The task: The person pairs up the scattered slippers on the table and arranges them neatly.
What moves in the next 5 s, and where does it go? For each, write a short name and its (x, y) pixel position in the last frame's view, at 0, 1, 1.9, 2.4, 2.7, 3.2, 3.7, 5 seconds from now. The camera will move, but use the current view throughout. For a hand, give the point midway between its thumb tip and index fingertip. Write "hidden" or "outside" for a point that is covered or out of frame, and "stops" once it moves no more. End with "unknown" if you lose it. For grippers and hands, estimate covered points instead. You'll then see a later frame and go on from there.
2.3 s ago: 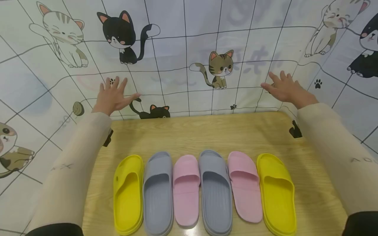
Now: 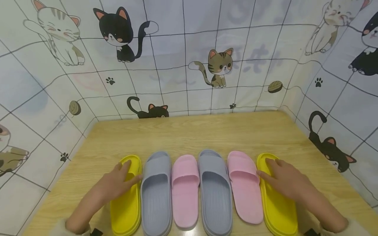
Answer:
yellow slipper: (126, 193) (126, 187) (125, 179) (125, 175) (124, 174) (125, 174) (126, 172) (127, 169)
yellow slipper: (278, 192) (277, 178) (276, 171) (274, 165) (276, 162) (276, 162) (275, 158) (274, 155)
left hand: (137, 168) (135, 163) (135, 157) (135, 154) (135, 153) (135, 159) (134, 157) (136, 166)
right hand: (264, 166) (263, 155) (262, 152) (264, 150) (266, 147) (268, 154) (269, 149) (270, 153)

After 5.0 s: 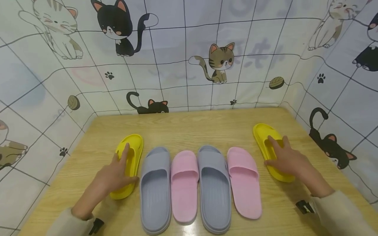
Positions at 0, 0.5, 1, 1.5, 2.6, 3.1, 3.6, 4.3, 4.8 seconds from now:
yellow slipper: (127, 165) (126, 163) (127, 158) (129, 151) (131, 144) (131, 142) (132, 137) (132, 133) (133, 131)
yellow slipper: (274, 151) (274, 146) (274, 142) (273, 137) (273, 133) (272, 131) (270, 128) stops
left hand: (135, 162) (135, 160) (136, 156) (137, 148) (137, 143) (135, 147) (138, 142) stops
right hand: (270, 150) (270, 144) (271, 139) (270, 134) (272, 134) (276, 144) (274, 138) stops

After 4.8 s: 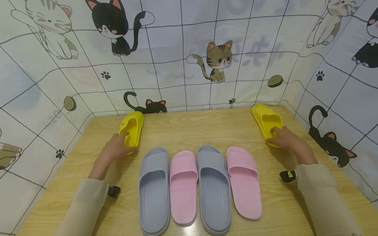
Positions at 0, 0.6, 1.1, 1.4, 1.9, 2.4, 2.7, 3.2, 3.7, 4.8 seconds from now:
yellow slipper: (131, 132) (133, 132) (138, 131) (143, 131) (146, 130) (150, 130) (153, 129) (156, 129) (161, 128) (181, 127)
yellow slipper: (269, 125) (265, 124) (265, 124) (264, 124) (264, 124) (264, 124) (262, 124) (259, 124) stops
left hand: (135, 141) (137, 141) (141, 140) (147, 138) (149, 138) (154, 137) (157, 136) (159, 136) (165, 134) (185, 134)
right hand: (274, 136) (269, 135) (269, 135) (269, 135) (269, 135) (269, 135) (267, 135) (264, 135) stops

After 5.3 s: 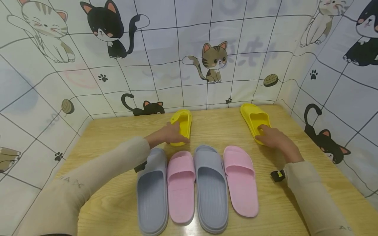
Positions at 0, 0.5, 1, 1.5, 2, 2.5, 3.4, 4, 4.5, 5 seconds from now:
yellow slipper: (181, 127) (186, 127) (197, 127) (205, 126) (213, 125) (220, 124) (232, 124) (235, 124) (240, 123) (241, 122)
left hand: (186, 133) (192, 133) (203, 134) (213, 133) (220, 131) (230, 130) (240, 132) (243, 132) (248, 132) (239, 125)

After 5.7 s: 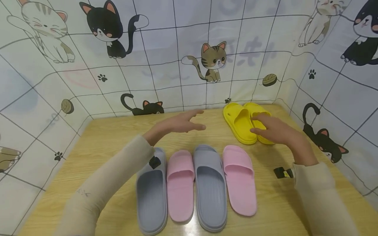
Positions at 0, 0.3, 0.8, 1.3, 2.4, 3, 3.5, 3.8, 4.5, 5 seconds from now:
pink slipper: (180, 184) (180, 184) (180, 184) (180, 184) (178, 176) (177, 171) (176, 172) (175, 172) (175, 167) (176, 161)
pink slipper: (240, 178) (240, 178) (240, 178) (240, 178) (238, 171) (236, 166) (236, 166) (235, 166) (233, 162) (231, 158)
left hand: (208, 119) (190, 121) (179, 136) (181, 152) (175, 159) (180, 159) (183, 193) (182, 195) (186, 188) (186, 180)
right hand: (252, 125) (243, 132) (238, 148) (237, 155) (233, 152) (229, 149) (237, 185) (240, 186) (235, 180) (236, 178)

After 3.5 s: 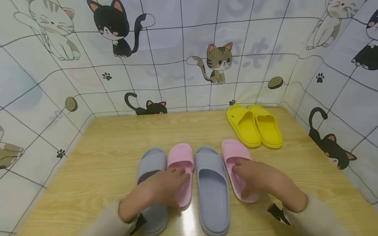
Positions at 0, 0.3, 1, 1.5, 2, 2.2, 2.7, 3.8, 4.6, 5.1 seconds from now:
pink slipper: (180, 174) (180, 174) (180, 169) (181, 162) (182, 158) (182, 155) (184, 148) (186, 143) (188, 139) (188, 137)
pink slipper: (240, 169) (239, 169) (237, 165) (235, 161) (233, 157) (232, 155) (229, 150) (226, 143) (225, 140) (223, 137)
left hand: (186, 195) (185, 197) (189, 191) (189, 182) (190, 176) (191, 172) (190, 165) (191, 160) (193, 155) (193, 153)
right hand: (242, 188) (245, 190) (239, 184) (240, 181) (238, 174) (237, 171) (233, 165) (229, 157) (227, 152) (224, 149)

